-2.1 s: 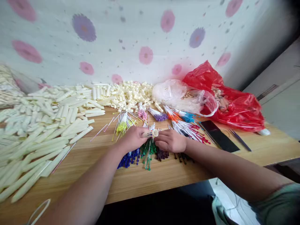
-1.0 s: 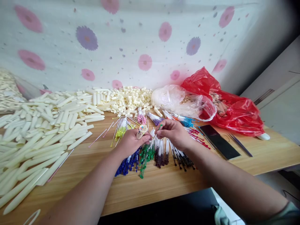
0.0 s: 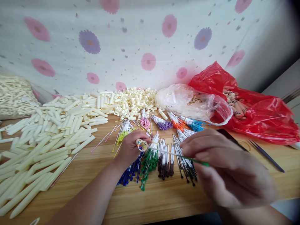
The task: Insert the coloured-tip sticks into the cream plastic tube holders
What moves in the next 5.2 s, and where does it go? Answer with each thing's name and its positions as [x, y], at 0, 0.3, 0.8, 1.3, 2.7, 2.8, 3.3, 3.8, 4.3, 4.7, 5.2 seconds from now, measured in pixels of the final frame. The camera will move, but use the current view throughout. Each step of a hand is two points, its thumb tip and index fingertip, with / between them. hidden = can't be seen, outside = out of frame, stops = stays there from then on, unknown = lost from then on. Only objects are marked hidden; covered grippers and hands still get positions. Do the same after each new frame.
cream slotted tube holder: [142, 145] [144, 146] [148, 145] [153, 140] [143, 138] [144, 142] [146, 148] [147, 148] [143, 141] [143, 141] [133, 132]
green-tipped stick: [180, 156] [160, 153] [158, 146] hidden hidden hidden hidden hidden hidden hidden hidden
dark brown-tipped stick: hidden hidden hidden hidden hidden hidden hidden hidden hidden [165, 156] [146, 139]
left hand: [150, 140]/[149, 144] [151, 141]/[150, 145] [153, 143]/[151, 142] [152, 144]/[150, 139] [150, 141]/[144, 146] [154, 145]/[149, 149] [158, 151]/[155, 153] [158, 151]/[155, 154] [153, 145]/[151, 148] [154, 144]/[151, 147] [148, 137]/[148, 141]
right hand: [194, 165]/[194, 167] [169, 162]/[164, 166] [161, 150]/[157, 149] [163, 141]/[159, 141] [181, 137]/[178, 137] [181, 152]/[178, 155] [172, 161]/[177, 162] [170, 161]/[175, 160] [171, 160]/[176, 162] [169, 166]/[174, 166] [145, 137]/[151, 138]

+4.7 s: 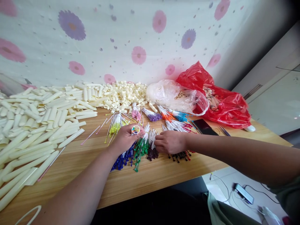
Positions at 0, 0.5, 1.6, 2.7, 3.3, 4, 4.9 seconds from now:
cream slotted tube holder: [135, 130] [126, 122] [139, 136] [143, 125] [140, 128] [142, 129] [129, 123]
dark brown-tipped stick: [155, 142] [138, 127] [151, 129] hidden hidden hidden hidden
left hand: [145, 132]/[143, 135] [140, 125]/[140, 129] [146, 131]/[145, 132] [142, 128]/[139, 123] [141, 130]/[139, 133] [145, 133]/[141, 136] [143, 129]/[144, 129]
right hand: [159, 150]/[163, 150] [138, 124]/[143, 126] [156, 134]/[153, 133] [150, 125]/[147, 126] [168, 146]/[169, 150] [167, 147]/[171, 150] [145, 128]/[148, 129]

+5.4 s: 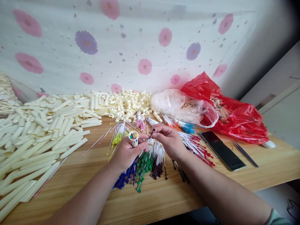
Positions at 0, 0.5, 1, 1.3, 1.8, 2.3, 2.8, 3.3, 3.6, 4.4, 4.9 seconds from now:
cream slotted tube holder: [134, 138] [135, 142] [140, 147] [142, 149] [145, 142] [148, 140] [148, 140] [149, 139] [147, 138] [133, 148] [137, 149]
black-tipped stick: [149, 139] [152, 140] [171, 150] [159, 151] [157, 142] [155, 140] hidden hidden hidden hidden hidden
left hand: [147, 143]/[149, 139] [148, 146]/[151, 141] [149, 143]/[149, 143] [151, 144]/[151, 144] [148, 142]/[147, 138] [146, 144]/[148, 136] [147, 144]/[146, 138] [147, 143]/[144, 135] [145, 142]/[143, 134] [147, 142]/[144, 146] [148, 144]/[143, 148]
right hand: [152, 136]/[153, 135] [154, 138]/[152, 132] [186, 156]/[185, 159] [167, 158]/[163, 160] [163, 148]/[157, 144] [159, 141]/[157, 140] [159, 141]/[156, 139] [157, 139]/[156, 140] [155, 141]/[152, 142] [202, 155]/[201, 156] [202, 153]/[205, 160]

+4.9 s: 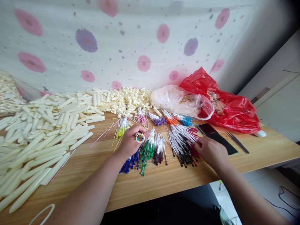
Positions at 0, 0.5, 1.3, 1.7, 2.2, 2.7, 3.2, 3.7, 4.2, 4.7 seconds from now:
cream slotted tube holder: [140, 137] [147, 140] [141, 130] [141, 133] [140, 137] [138, 134] [142, 134] [147, 130] stops
red-tipped stick: [192, 141] [164, 138] [150, 141] [154, 142] [154, 146] [155, 137] [148, 137] [153, 132] hidden hidden
left hand: [150, 133]/[146, 137] [156, 139]/[156, 140] [155, 136]/[155, 142] [156, 141]/[156, 145] [155, 141]/[155, 147] [146, 130]/[143, 135] [146, 131]/[144, 131] [146, 134]/[147, 126] [149, 135]/[148, 130] [148, 133]/[146, 127]
right hand: [198, 142]/[201, 148] [166, 141]/[166, 144] [159, 130]/[155, 128] [162, 138]/[158, 136] [163, 140]/[163, 141] [168, 151]/[159, 143] [152, 143]/[150, 142] [158, 133]/[153, 132] [159, 131]/[156, 132] [160, 136]/[156, 132]

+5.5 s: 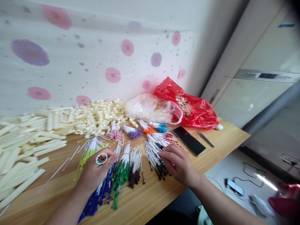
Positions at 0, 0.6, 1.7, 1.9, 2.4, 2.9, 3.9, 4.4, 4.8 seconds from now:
cream slotted tube holder: [102, 159] [105, 159] [100, 157] [101, 158] [102, 156] [100, 154] [99, 152] [93, 151] [94, 150]
small beige plastic cap: hidden hidden hidden [158, 105] hidden hidden [122, 150] [120, 151] [118, 151]
left hand: [117, 154]/[113, 162] [119, 154]/[115, 160] [112, 150]/[111, 159] [112, 151]/[112, 160] [110, 150]/[111, 158] [110, 149]/[109, 158] [120, 152]/[119, 152] [117, 152]/[115, 152] [115, 151]/[117, 149]
right hand: [165, 158]/[159, 156] [197, 132]/[193, 132] unknown

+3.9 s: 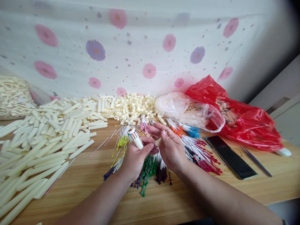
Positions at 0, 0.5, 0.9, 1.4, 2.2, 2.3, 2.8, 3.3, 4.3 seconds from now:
cream slotted tube holder: [135, 138] [132, 135] [132, 135] [137, 139] [143, 141] stops
small beige plastic cap: [158, 142] [155, 143] [152, 142] [150, 139] [153, 144] [153, 144] [154, 145] hidden hidden
left hand: [153, 143]/[152, 143] [152, 142]/[149, 142] [150, 141]/[150, 139] [151, 141]/[150, 138] [151, 145]/[149, 147] [150, 145]/[148, 149] [153, 146]/[151, 152] [154, 147]/[151, 150] [153, 146]/[152, 149]
right hand: [163, 130]/[157, 125] [155, 135]/[151, 129] [155, 137]/[156, 137] [154, 136]/[155, 136] [154, 143]/[155, 144] [154, 143]/[155, 145] [154, 143]/[158, 147] stops

